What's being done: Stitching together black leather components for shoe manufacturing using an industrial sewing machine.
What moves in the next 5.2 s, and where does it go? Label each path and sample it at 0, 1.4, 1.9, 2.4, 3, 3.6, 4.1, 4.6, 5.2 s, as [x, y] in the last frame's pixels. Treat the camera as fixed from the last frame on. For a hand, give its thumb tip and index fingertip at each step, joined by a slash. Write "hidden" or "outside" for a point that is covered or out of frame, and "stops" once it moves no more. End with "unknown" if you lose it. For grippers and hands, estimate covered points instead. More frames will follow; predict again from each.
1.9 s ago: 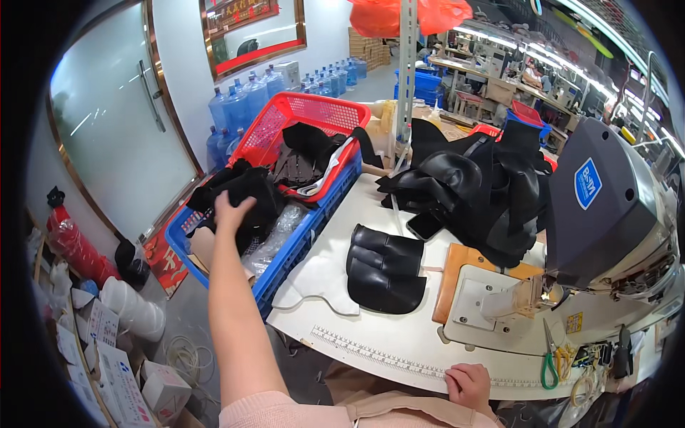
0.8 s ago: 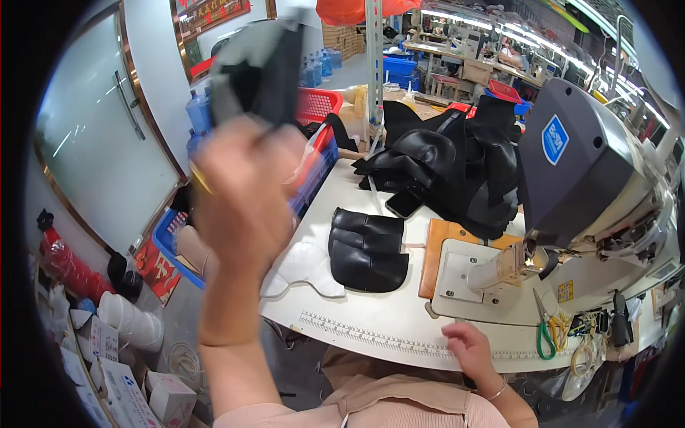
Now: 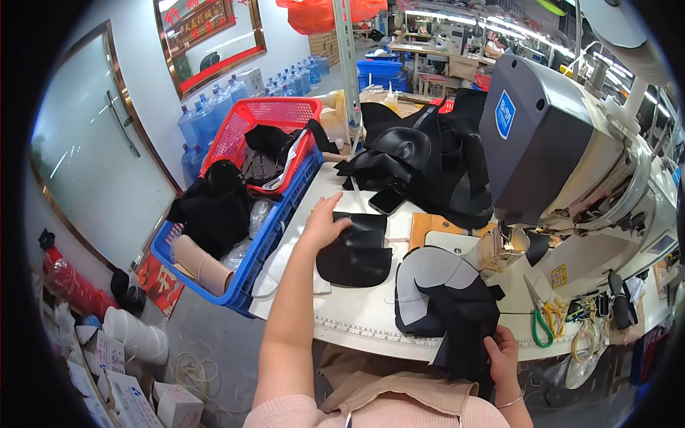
curved black leather heel piece: [354, 257] [365, 261] [356, 261] [394, 309] [431, 316] [434, 334] [430, 332] [423, 320] [422, 324]
left hand: [347, 219]/[341, 195] [369, 277]/[362, 262] [374, 287]/[364, 276] [388, 316]/[398, 313] [407, 343]/[409, 335] [425, 360]/[428, 352] [425, 357]/[430, 345] [419, 344]/[424, 332] [422, 349]/[427, 333]
right hand: [485, 340]/[488, 327] [487, 340]/[489, 329] [486, 341]/[490, 328] [470, 343]/[483, 305] [454, 329]/[445, 295] [440, 329]/[440, 313] [440, 321]/[440, 309] [430, 340]/[434, 310] [428, 349]/[433, 316]

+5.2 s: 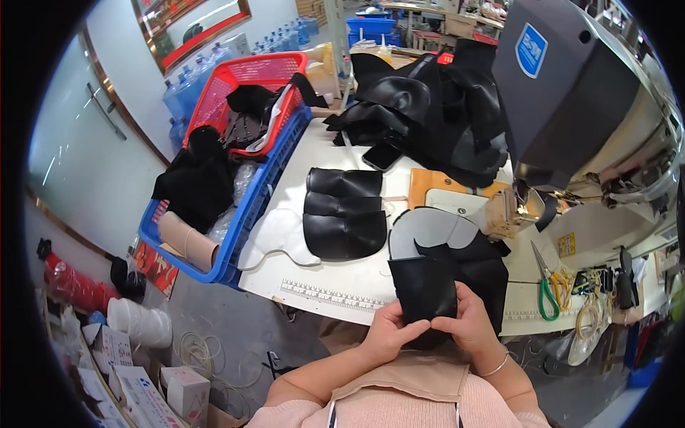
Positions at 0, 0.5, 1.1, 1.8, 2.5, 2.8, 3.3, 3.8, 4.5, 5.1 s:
large black shoe upper with grey lining: [464, 262] [464, 262] [454, 275] [574, 391] [432, 312] [455, 307] [432, 308] [431, 305] [491, 272] [513, 258]
curved black leather heel piece: [424, 294] [362, 234] [324, 199] [324, 199] [324, 199] [324, 199] [324, 199] [334, 183] [470, 234] [462, 253]
left hand: [425, 323]/[430, 305] [353, 246]/[358, 227] [432, 292]/[424, 249] [484, 373]/[512, 305] [385, 292]/[371, 248] [416, 312]/[409, 270] [410, 282]/[418, 263] [336, 200]/[311, 172] [461, 224]/[458, 215] [465, 296]/[478, 289]
right hand: [432, 323]/[437, 285] [494, 289]/[509, 263] [462, 312]/[489, 276] [580, 361]/[586, 347] [469, 307]/[505, 268] [511, 281]/[520, 283] [479, 278]/[499, 249] [475, 278]/[485, 261] [533, 224]/[539, 226] [489, 313]/[492, 303]

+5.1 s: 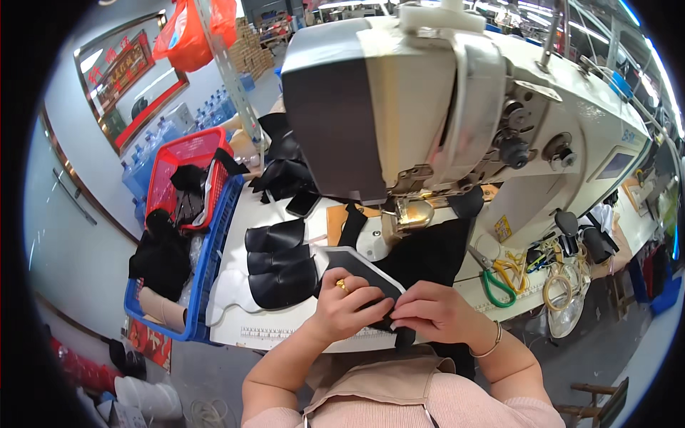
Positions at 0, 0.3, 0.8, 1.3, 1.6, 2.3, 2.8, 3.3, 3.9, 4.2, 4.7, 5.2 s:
large black shoe upper with grey lining: [424, 260] [424, 260] [424, 260] [424, 260] [424, 260] [436, 264] [438, 260] [438, 260] [436, 260] [435, 258] [429, 263] [422, 273]
curved black leather heel piece: [359, 274] [350, 278] [359, 316] [279, 321] [323, 291] [378, 261] [377, 257] [376, 257] [374, 257] [373, 257] [368, 258] [368, 253]
white tape backing strip: [370, 263] [367, 270] [406, 314] [440, 352] hidden hidden hidden hidden hidden hidden hidden hidden
left hand: [380, 310]/[388, 301] [375, 315]/[384, 309] [377, 326]/[379, 322] [230, 277]/[231, 274] [300, 278]/[306, 272] [394, 237]/[389, 236] [397, 227]/[396, 218] [396, 223]/[394, 217] [393, 221]/[389, 214] [394, 224]/[394, 210] [374, 236]/[383, 237] [374, 240]/[385, 228]
right hand: [402, 321]/[399, 312] [394, 330]/[393, 322] [394, 332]/[390, 329] [501, 346]/[503, 339] [488, 284]/[498, 266] [421, 214]/[418, 189] [418, 212]/[418, 185] [418, 211]/[417, 190] [420, 209]/[420, 189] [427, 207]/[433, 179] [466, 265]/[488, 249] [465, 286]/[459, 273]

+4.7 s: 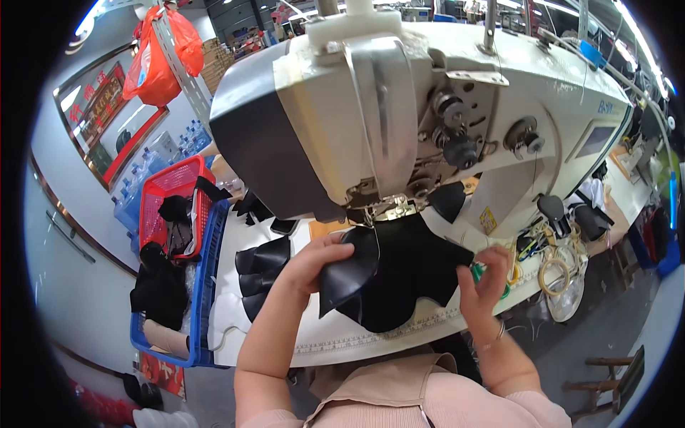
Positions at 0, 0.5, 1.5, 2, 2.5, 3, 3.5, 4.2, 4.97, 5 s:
large black shoe upper with grey lining: [409, 267] [406, 279] [408, 287] [410, 286] [416, 282] [412, 274] [412, 267] [418, 260] [417, 254] [417, 252]
curved black leather heel piece: [348, 270] [347, 264] [345, 274] [349, 273] [349, 275] [345, 263] [345, 259] [353, 246] stops
left hand: [351, 248]/[361, 247] [351, 252]/[362, 238] [351, 254]/[364, 252] [361, 256]/[366, 255] [365, 257]/[369, 256] [358, 238]/[366, 229] [356, 231]/[358, 220] [352, 261]/[361, 240] [358, 263]/[368, 243] [359, 263]/[368, 242]
right hand: [450, 264]/[470, 245] [453, 285]/[445, 272] [457, 292]/[454, 273] [458, 291]/[454, 274] [467, 285]/[462, 267] [465, 261]/[459, 245] [464, 239]/[456, 226] [419, 296]/[419, 276] [436, 263]/[433, 238] [436, 260]/[433, 236]

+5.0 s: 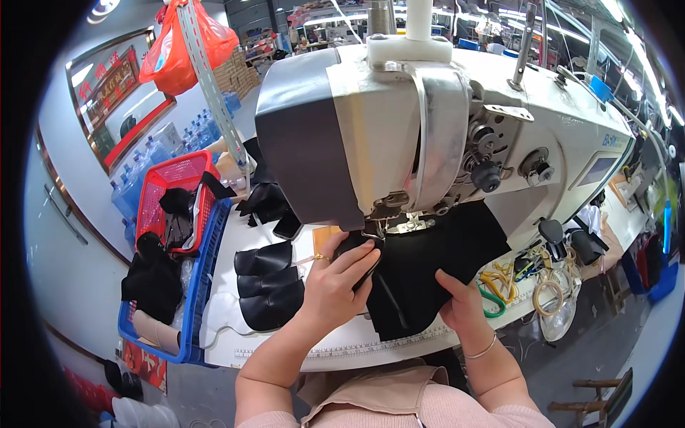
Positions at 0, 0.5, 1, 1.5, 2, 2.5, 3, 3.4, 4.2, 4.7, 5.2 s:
curved black leather heel piece: [358, 255] [357, 270] [353, 272] [358, 275] [355, 275] [356, 275] [357, 274] [355, 275] [358, 275] [361, 275] [363, 273]
left hand: [365, 272]/[377, 253] [361, 258]/[360, 245] [358, 261]/[360, 255] [369, 266]/[369, 258] [368, 268]/[367, 257] [371, 270]/[368, 259] [369, 274]/[369, 260] [366, 266]/[365, 259] unknown
right hand: [440, 275]/[438, 252] [394, 310]/[397, 285] [397, 305]/[406, 282] [414, 292]/[418, 268] [412, 285]/[409, 257] [410, 285]/[408, 258] [410, 283]/[412, 255] [410, 286]/[414, 255] [406, 285]/[411, 256] [467, 238]/[460, 232] [461, 214]/[457, 208]

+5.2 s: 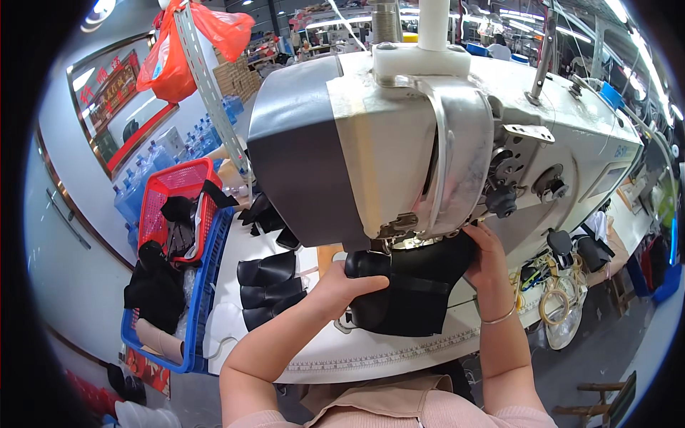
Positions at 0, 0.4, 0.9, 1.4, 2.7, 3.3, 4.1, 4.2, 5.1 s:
large black shoe upper with grey lining: [423, 278] [423, 278] [418, 282] [424, 276] [421, 276] [420, 272] [417, 266] stops
curved black leather heel piece: [368, 287] [374, 285] [373, 284] [370, 282] [370, 281] [370, 279] [366, 278] [369, 281] [355, 271]
left hand: [385, 279]/[383, 271] [389, 267]/[385, 261] [387, 261]/[385, 253] [387, 267]/[382, 252] [384, 269]/[377, 230] [385, 264]/[379, 235] [372, 260]/[374, 244] [364, 257]/[371, 248] [354, 279]/[368, 268]
right hand: [468, 225]/[464, 219] [460, 199]/[453, 193] [445, 246]/[446, 236] [439, 234]/[439, 233] [438, 218]/[435, 209] [445, 199]/[439, 190] [441, 223]/[454, 205] [435, 252]/[453, 229] [453, 246]/[449, 246]

